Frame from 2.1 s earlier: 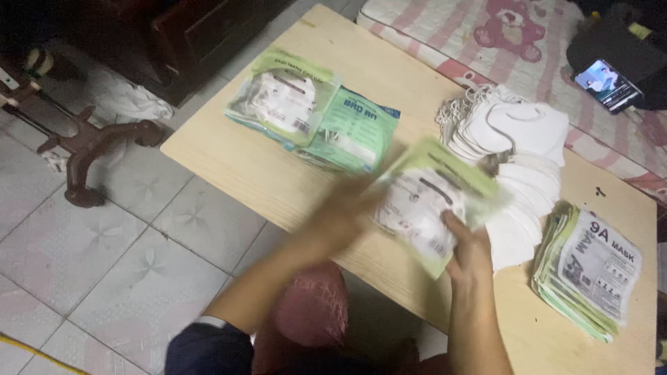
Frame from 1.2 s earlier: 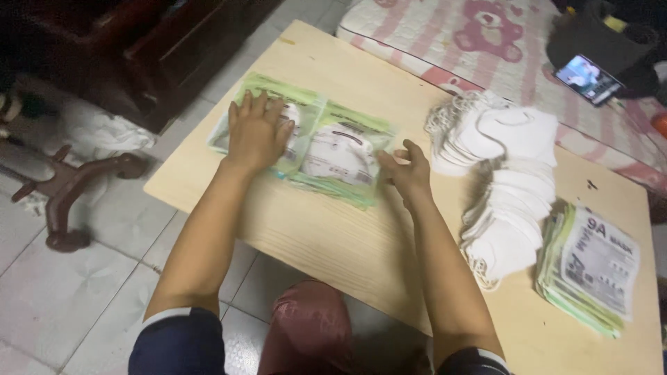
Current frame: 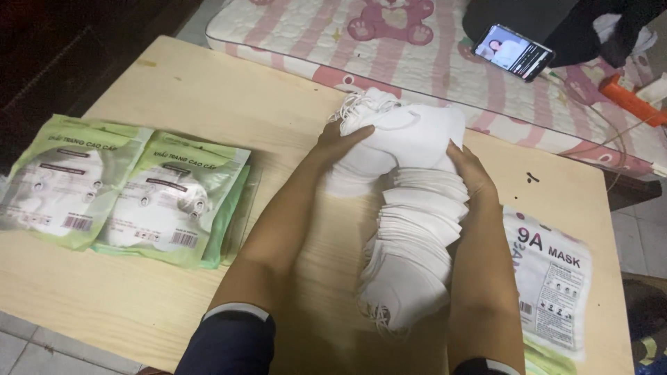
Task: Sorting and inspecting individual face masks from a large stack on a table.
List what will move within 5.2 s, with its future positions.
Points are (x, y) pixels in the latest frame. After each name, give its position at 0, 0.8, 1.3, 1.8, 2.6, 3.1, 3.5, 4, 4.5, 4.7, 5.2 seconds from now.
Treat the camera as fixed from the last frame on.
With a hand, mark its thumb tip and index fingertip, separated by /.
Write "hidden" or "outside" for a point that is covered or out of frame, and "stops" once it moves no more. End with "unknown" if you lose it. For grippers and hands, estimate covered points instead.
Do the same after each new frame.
long fanned row of white masks: (415, 245) (415, 245) (415, 245) (412, 243) (407, 251) (405, 232) stops
small bunch of white masks: hidden hidden hidden hidden hidden (377, 282) (368, 289) (337, 261) (342, 289) (341, 284) (341, 281)
left hand: (379, 129)/(354, 118) (374, 137)/(348, 131) (346, 157)/(333, 139) (385, 273)/(386, 239) (377, 258)/(364, 227) (335, 246)/(336, 232) (352, 280)/(364, 266) (312, 238)/(325, 230) (332, 258)/(339, 255) stops
right hand: (441, 134)/(446, 138) (425, 149)/(430, 150) (492, 185)/(500, 171) (402, 279)/(443, 242) (405, 275)/(441, 247) (392, 267)/(399, 260) (366, 287)/(369, 283) (392, 273)/(402, 254) (395, 271)/(404, 262) (402, 268)/(404, 266) (416, 265)/(419, 263)

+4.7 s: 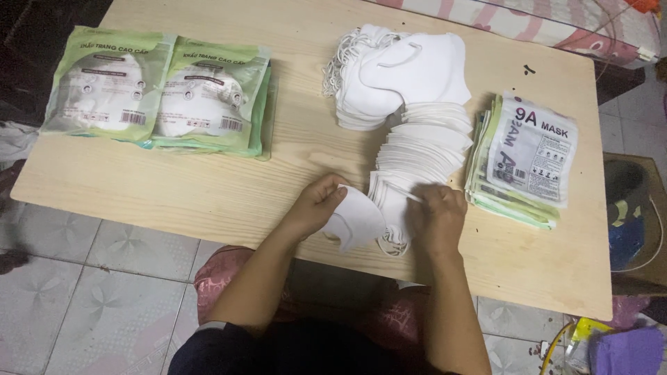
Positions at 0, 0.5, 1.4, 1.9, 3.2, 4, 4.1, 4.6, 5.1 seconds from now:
small bunch of white masks: (355, 217) (356, 213) (365, 222) (358, 214) (348, 203) (341, 202) (338, 199) (366, 228) (354, 222)
left hand: (343, 189)/(350, 187) (343, 190)/(353, 190) (354, 200)/(367, 199) (346, 191)/(354, 196) (327, 185)/(337, 181) (327, 184)/(335, 181) (328, 183)/(336, 180) (349, 196)/(362, 202) (351, 197)/(358, 200)
right hand: (414, 199)/(417, 197) (431, 192)/(434, 190) (385, 199)/(389, 194) (421, 183)/(425, 185) (396, 215)/(407, 191) (440, 204)/(450, 198) (441, 214)/(452, 205) (387, 215)/(389, 206) (410, 207)/(416, 204)

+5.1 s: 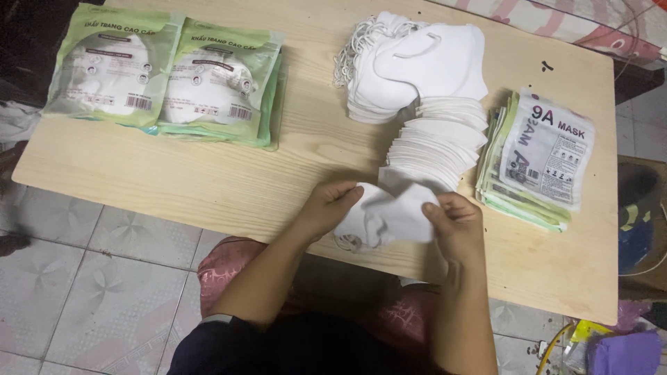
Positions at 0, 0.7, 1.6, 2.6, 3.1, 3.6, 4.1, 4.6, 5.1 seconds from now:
small bunch of white masks: (363, 217) (374, 227) (357, 205) (373, 226) (375, 225) (374, 220) (364, 192) (362, 187) (369, 210)
left hand: (360, 191)/(367, 195) (371, 200)/(378, 198) (346, 182)/(352, 177) (363, 197)/(371, 196) (363, 194)/(372, 192) (363, 195)/(372, 186) (346, 179)/(351, 165) (337, 173)/(343, 152) (361, 192)/(372, 185)
right hand: (421, 204)/(426, 201) (384, 209)/(387, 207) (454, 191)/(473, 182) (393, 211)/(397, 202) (396, 210)/(399, 204) (379, 216)/(394, 192) (409, 200)/(423, 182) (438, 189)/(451, 189) (431, 209)/(439, 197)

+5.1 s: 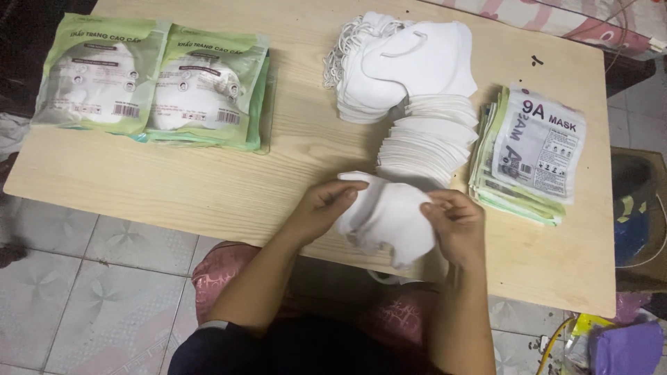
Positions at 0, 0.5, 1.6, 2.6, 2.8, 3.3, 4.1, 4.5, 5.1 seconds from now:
small bunch of white masks: (362, 208) (371, 214) (372, 226) (371, 214) (368, 210) (374, 219) (352, 190) (353, 196) (370, 215)
left hand: (353, 191)/(364, 183) (362, 191)/(369, 203) (368, 203)/(372, 218) (355, 194)/(363, 197) (354, 190)/(362, 192) (356, 193)/(367, 193) (325, 171)/(332, 165) (335, 177)/(341, 174) (353, 193)/(360, 189)
right hand: (423, 205)/(431, 193) (394, 199)/(397, 192) (389, 211)/(395, 203) (437, 180)/(444, 182) (485, 189)/(497, 190) (396, 205)/(402, 199) (417, 187)/(424, 183) (438, 191)/(448, 190) (390, 203)/(397, 199)

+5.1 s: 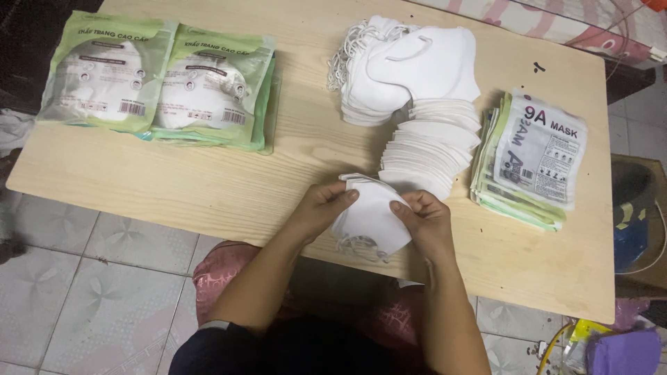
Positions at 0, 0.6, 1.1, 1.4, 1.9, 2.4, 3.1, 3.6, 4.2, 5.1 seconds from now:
small bunch of white masks: (372, 216) (352, 190) (353, 192) (373, 214) (371, 215) (365, 209) (376, 206) (397, 205) (401, 206) (408, 208)
left hand: (356, 194)/(362, 190) (322, 170)/(329, 165) (331, 171)/(338, 167) (348, 186)/(355, 185) (357, 193)/(361, 187) (340, 177)/(346, 157) (363, 193)/(371, 187) (375, 177)/(388, 181) (390, 178)/(401, 181) (393, 187)/(404, 184)
right hand: (392, 204)/(399, 201) (420, 192)/(429, 184) (466, 193)/(474, 192) (411, 207)/(417, 201) (399, 203)/(404, 200) (421, 185)/(437, 170) (505, 202)/(517, 195) (429, 198)/(436, 189) (420, 192)/(426, 185) (430, 198)/(437, 194)

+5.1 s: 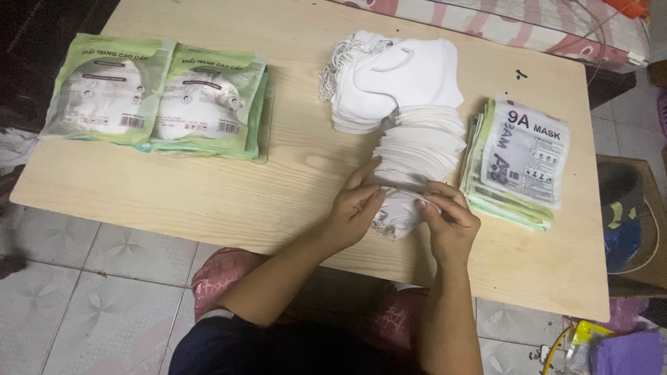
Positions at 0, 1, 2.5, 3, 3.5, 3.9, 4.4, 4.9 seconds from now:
small bunch of white masks: (397, 210) (377, 222) (343, 193) (331, 186) (350, 208) (369, 225) (366, 217) (365, 225)
left hand: (381, 191)/(392, 188) (358, 203)/(372, 205) (311, 170)/(317, 161) (300, 166)/(307, 158) (335, 189)/(345, 181) (344, 194)/(356, 192) (348, 195)/(358, 191) (352, 200)/(362, 197)
right hand: (418, 201)/(425, 197) (398, 207)/(402, 201) (415, 193)/(424, 193) (439, 195)/(447, 192) (431, 218)/(435, 209) (404, 210)/(403, 203) (411, 206)/(412, 203) (392, 206)/(392, 209)

